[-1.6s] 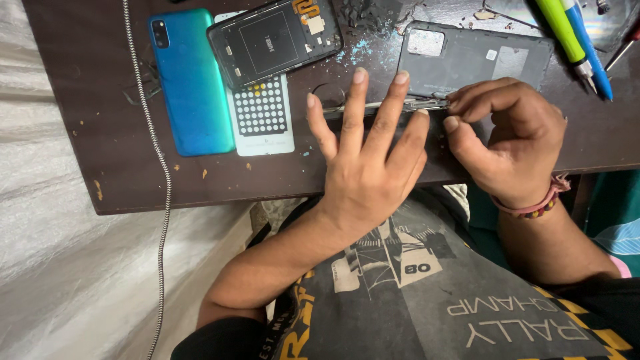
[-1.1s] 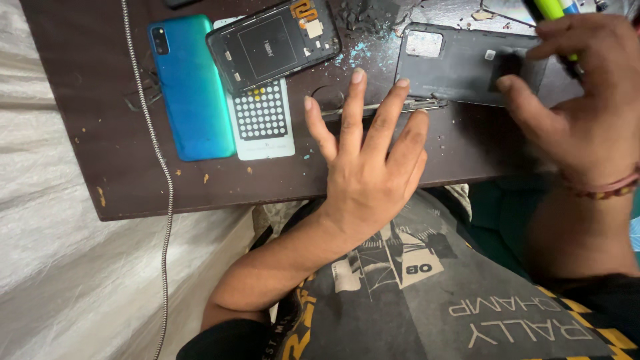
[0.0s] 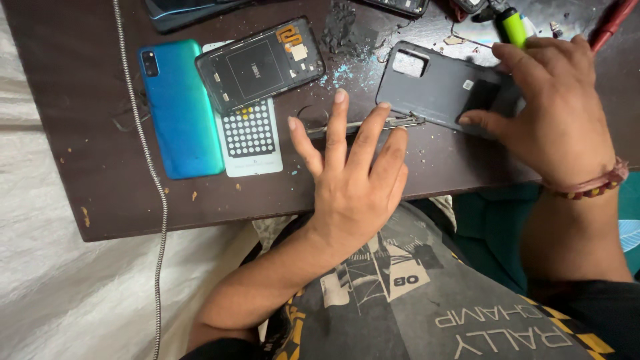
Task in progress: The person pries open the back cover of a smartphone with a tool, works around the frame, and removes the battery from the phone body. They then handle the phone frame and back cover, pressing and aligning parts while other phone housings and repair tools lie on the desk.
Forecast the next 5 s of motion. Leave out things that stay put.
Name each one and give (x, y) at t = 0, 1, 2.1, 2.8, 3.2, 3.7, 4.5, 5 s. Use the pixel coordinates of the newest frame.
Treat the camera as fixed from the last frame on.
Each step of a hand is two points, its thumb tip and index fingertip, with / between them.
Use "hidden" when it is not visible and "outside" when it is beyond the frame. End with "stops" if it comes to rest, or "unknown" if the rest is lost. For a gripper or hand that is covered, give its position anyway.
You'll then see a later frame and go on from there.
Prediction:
black smartphone body: (364, 126) (365, 130) (370, 130) (349, 174) (366, 205) (384, 221) (382, 218) (392, 221)
dark gray phone back cover: (450, 88) (458, 231) (486, 195) (511, 98) (473, 129) (485, 142) (500, 135) (510, 148)
left hand: (400, 155)/(398, 134) (397, 157)/(399, 138) (379, 150)/(364, 123) (327, 150)/(311, 116) (341, 158)/(341, 128) (355, 175)/(357, 149) (358, 168)/(371, 158) (376, 181)/(382, 172)
right hand: (475, 120)/(502, 51) (462, 164)/(469, 158) (430, 151)/(439, 130) (416, 163)/(418, 147) (391, 186)/(397, 165) (389, 194)/(398, 173) (398, 187)/(409, 168) (404, 189)/(418, 168)

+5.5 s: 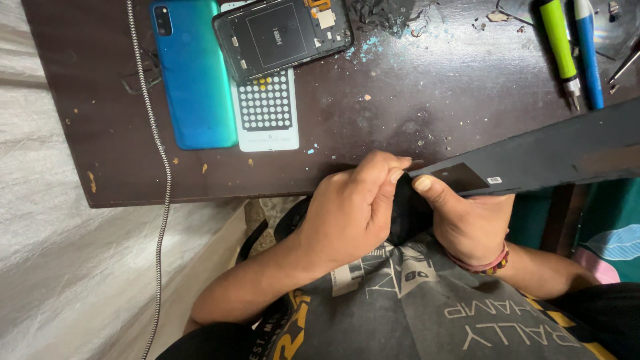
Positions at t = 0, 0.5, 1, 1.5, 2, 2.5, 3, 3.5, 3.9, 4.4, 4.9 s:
black smartphone body: (407, 212) (408, 213) (417, 213) (416, 216) (417, 198) (422, 204) (421, 210) (428, 211) (426, 211) (426, 213) (425, 206)
dark gray phone back cover: (540, 156) (538, 145) (552, 146) (535, 105) (553, 114) (549, 159) (550, 142) (548, 122) (543, 121) (538, 132) (549, 101)
left hand: (394, 175)/(400, 160) (394, 175)/(404, 161) (408, 177)/(418, 164) (413, 176)/(414, 173) (409, 161)/(425, 150) (416, 167)/(430, 160) (415, 177)/(421, 172) (424, 179)/(428, 180) (423, 176)/(428, 177) (428, 178)/(435, 176) (411, 165)/(445, 171)
right hand: (421, 181)/(439, 158) (423, 182)/(438, 159) (439, 183)/(454, 167) (440, 183)/(458, 161) (441, 173)/(460, 158) (440, 180)/(453, 165) (434, 186)/(450, 176) (455, 188)/(458, 175) (452, 182)/(461, 169) (454, 185)/(460, 175) (471, 182)/(473, 163)

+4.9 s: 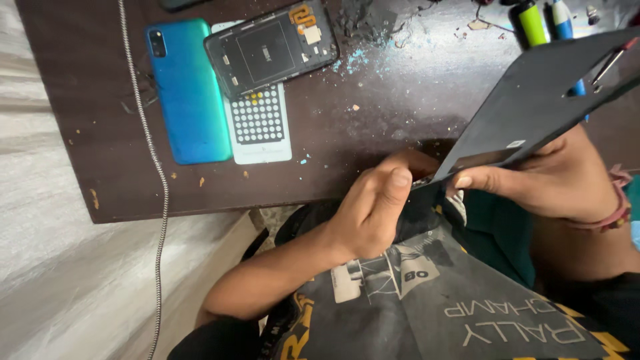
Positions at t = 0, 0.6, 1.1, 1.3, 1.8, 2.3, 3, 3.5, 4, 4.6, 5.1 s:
black smartphone body: (418, 210) (421, 213) (414, 186) (403, 206) (390, 221) (390, 223) (395, 165) (419, 145) (412, 143) (356, 152) (350, 153)
dark gray phone back cover: (535, 102) (539, 121) (561, 98) (552, 110) (535, 185) (538, 201) (546, 205) (562, 166) (566, 124) (509, 118) (481, 126)
left hand: (402, 169)/(437, 174) (404, 179)/(440, 182) (408, 151)/(425, 149) (398, 164)/(414, 164) (378, 186)/(397, 189) (383, 187)/(396, 194) (416, 177)/(367, 124) (428, 173)/(378, 88) (395, 168)/(421, 80) (406, 164)/(416, 81) (401, 162)/(408, 87)
right hand: (464, 184)/(464, 166) (459, 189)/(460, 176) (465, 162)/(473, 152) (443, 182)/(448, 171) (424, 212)/(424, 206) (424, 212)/(423, 206) (423, 169)/(449, 164) (467, 161)/(486, 145) (472, 152)/(491, 144) (496, 123)/(530, 96) (409, 191)/(423, 121)

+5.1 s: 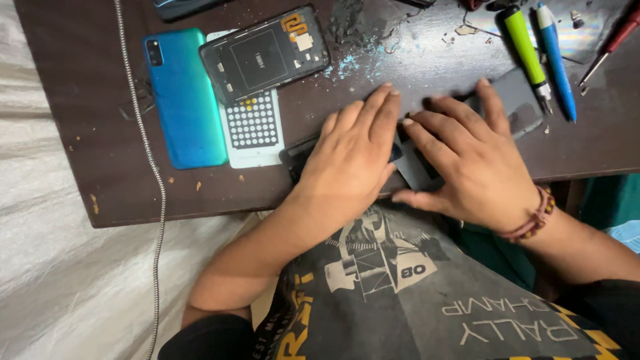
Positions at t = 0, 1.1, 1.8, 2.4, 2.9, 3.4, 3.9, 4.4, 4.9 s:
black smartphone body: (342, 158) (362, 140) (355, 138) (319, 118) (352, 106) (354, 113) (366, 123) (373, 125) (369, 129)
dark gray phone back cover: (470, 130) (493, 127) (476, 136) (409, 237) (429, 206) (438, 214) (438, 221) (445, 221) (456, 223)
left hand: (393, 166)/(397, 93) (343, 190)/(345, 128) (372, 169)/(289, 96) (304, 115)/(307, 71) (352, 106)/(322, 40) (360, 120)/(319, 51) (375, 129)/(333, 55) (387, 135)/(338, 59) (376, 130)/(318, 55)
right hand: (401, 195)/(413, 126) (426, 180)/(424, 125) (439, 177)/(429, 125) (473, 234)/(431, 168) (381, 113)/(352, 51) (387, 141)/(340, 60) (382, 96)/(369, 61) (378, 90)/(355, 66) (364, 94)/(339, 75)

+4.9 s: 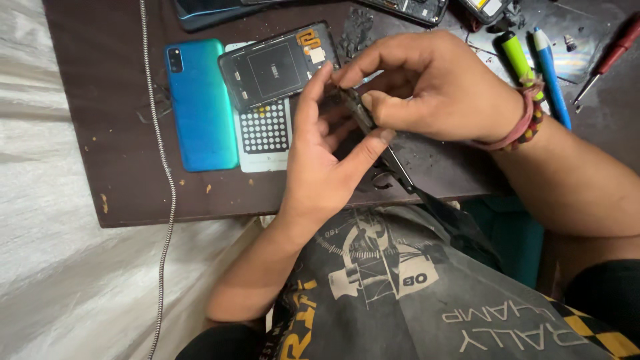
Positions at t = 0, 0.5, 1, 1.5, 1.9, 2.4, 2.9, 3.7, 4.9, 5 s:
black smartphone body: (376, 137) (367, 133) (368, 137) stops
dark gray phone back cover: (458, 228) (471, 212) (472, 205) (472, 210) (472, 209) (466, 212) (450, 196) (454, 198) hidden hidden
left hand: (383, 138)/(330, 67) (370, 125)/(327, 81) (374, 127)/(359, 113) (384, 179)/(376, 153) (387, 181)/(383, 140) (405, 192)/(385, 138) (397, 192)/(381, 143) (396, 191)/(383, 143) (395, 186)/(385, 146) (395, 186)/(385, 146)
right hand: (372, 104)/(349, 86) (366, 109)/(348, 93) (397, 149)/(352, 109) (400, 151)/(349, 117) (398, 151)/(351, 121) (442, 195)/(414, 119) (422, 202)/(421, 176) (419, 196)/(424, 180) (411, 193)/(423, 185) (411, 193)/(423, 183)

